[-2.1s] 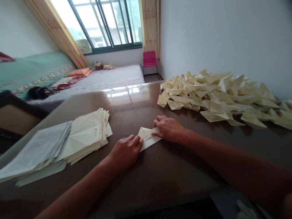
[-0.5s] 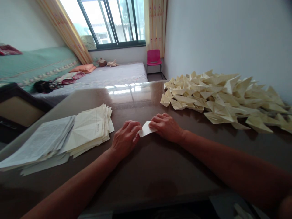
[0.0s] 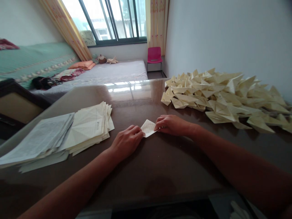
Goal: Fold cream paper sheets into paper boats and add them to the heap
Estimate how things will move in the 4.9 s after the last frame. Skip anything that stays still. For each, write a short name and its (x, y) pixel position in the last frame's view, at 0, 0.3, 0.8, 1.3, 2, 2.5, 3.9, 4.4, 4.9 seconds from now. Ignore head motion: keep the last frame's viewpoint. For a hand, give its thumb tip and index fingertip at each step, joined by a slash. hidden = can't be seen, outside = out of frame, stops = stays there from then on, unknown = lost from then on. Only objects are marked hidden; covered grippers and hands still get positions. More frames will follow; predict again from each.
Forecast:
left hand: (143, 136)/(143, 137) (141, 129)/(143, 128) (141, 129)/(145, 124) (141, 130)/(146, 124) (145, 137)/(152, 131) (141, 138)/(146, 132) (144, 138)/(147, 137) stops
right hand: (159, 130)/(156, 132) (158, 127)/(156, 128) (158, 125)/(157, 123) (159, 126)/(158, 122) (157, 134)/(153, 131) (163, 135)/(162, 135) (156, 134)/(158, 125) (155, 135)/(157, 127) (158, 134)/(156, 128)

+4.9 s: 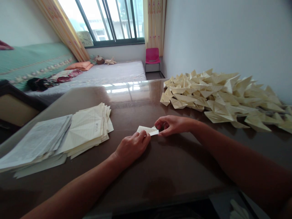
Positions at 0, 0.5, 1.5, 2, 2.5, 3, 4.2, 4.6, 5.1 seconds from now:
folded cream paper sheet: (148, 131) (148, 131) (148, 132) (148, 134) (146, 134) (143, 137) (144, 133) (141, 140) (135, 132)
left hand: (143, 139)/(147, 137) (144, 139)/(146, 137) (146, 137)/(150, 134) (145, 135)/(151, 129) (145, 134)/(146, 130) (145, 137)/(143, 131) (143, 129)/(147, 123) (145, 129)/(148, 127) (138, 120)/(139, 120)
right hand: (158, 134)/(156, 129) (154, 132)/(154, 131) (154, 130)/(153, 129) (152, 132)/(153, 133) (150, 133)/(152, 133) (148, 134)/(150, 135) (151, 127)/(155, 130) (150, 127)/(150, 129) (148, 127)/(148, 127)

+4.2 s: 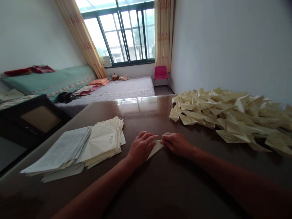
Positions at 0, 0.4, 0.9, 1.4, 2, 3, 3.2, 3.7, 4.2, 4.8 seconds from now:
folded cream paper sheet: (155, 148) (152, 155) (147, 146) (153, 142) (158, 143) (160, 141) (160, 141) (158, 145) (162, 144) (161, 145)
left hand: (155, 144)/(158, 138) (156, 144)/(159, 142) (150, 135)/(150, 135) (150, 135)/(149, 131) (147, 140)/(148, 133) (156, 150)/(156, 151) (157, 151)/(157, 151) (157, 148)/(159, 136) (159, 150)/(161, 141) (158, 150)/(161, 144)
right hand: (161, 142)/(165, 146) (161, 143)/(161, 144) (159, 143)/(159, 142) (159, 149)/(157, 144) (168, 138)/(164, 139) (169, 130)/(167, 129) (167, 137)/(167, 135) (166, 142)/(165, 145) (167, 145)/(166, 138) (167, 144)/(167, 146)

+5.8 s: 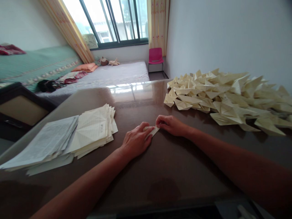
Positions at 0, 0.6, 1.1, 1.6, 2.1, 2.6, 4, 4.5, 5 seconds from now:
folded cream paper sheet: (153, 131) (153, 131) (149, 127) (150, 123) (150, 122) (150, 120) (151, 131) (150, 131) (154, 132)
left hand: (151, 136)/(155, 128) (150, 134)/(154, 123) (143, 124)/(144, 115) (145, 126)/(145, 127) (144, 127)/(143, 129) (144, 123)/(144, 121) (149, 130)/(152, 120) (149, 130)/(151, 120) (145, 133)/(149, 130)
right hand: (159, 126)/(158, 126) (157, 126)/(157, 126) (159, 124)/(159, 125) (161, 123)/(161, 125) (159, 121)/(165, 127) (159, 121)/(165, 127) (154, 134)/(149, 124) (152, 132)/(151, 126) (160, 129)/(156, 125)

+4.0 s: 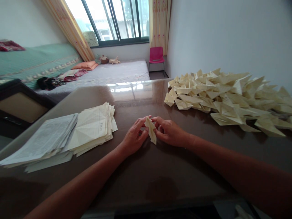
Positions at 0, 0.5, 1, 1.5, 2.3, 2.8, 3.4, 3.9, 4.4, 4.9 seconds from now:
folded cream paper sheet: (151, 130) (150, 130) (154, 131) (154, 132) (160, 134) (152, 140) (154, 140) (158, 137) stops
left hand: (149, 129)/(152, 119) (149, 129)/(151, 119) (145, 132)/(149, 129) (147, 134)/(151, 135) (151, 138)/(156, 138) (150, 137)/(149, 133) (150, 136)/(150, 132) (150, 139)/(153, 137) (151, 140)/(155, 138) (151, 140)/(152, 138)
right hand: (154, 133)/(149, 123) (152, 131)/(151, 125) (160, 128)/(156, 124) (164, 132)/(161, 133) (158, 125)/(156, 129) (156, 137)/(151, 130) (155, 130)/(155, 132) (160, 125)/(158, 124) (156, 127)/(162, 133) (157, 126)/(158, 129)

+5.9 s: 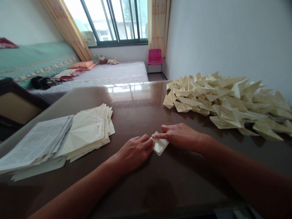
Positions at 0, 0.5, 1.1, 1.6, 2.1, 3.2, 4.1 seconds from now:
folded cream paper sheet: (160, 144) (159, 143) (159, 141) (157, 142) (157, 142) (157, 142) (152, 129)
left hand: (153, 149)/(153, 146) (151, 148)/(152, 146) (152, 147)/(153, 144) (151, 145)/(151, 146) (148, 142)/(154, 136) (148, 148)/(149, 148) (146, 134)/(145, 129)
right hand: (166, 139)/(153, 137) (167, 139)/(155, 136) (167, 149)/(162, 139) (166, 141)/(163, 141) (159, 133)/(158, 131) (158, 140)/(159, 135) (156, 131)/(155, 130)

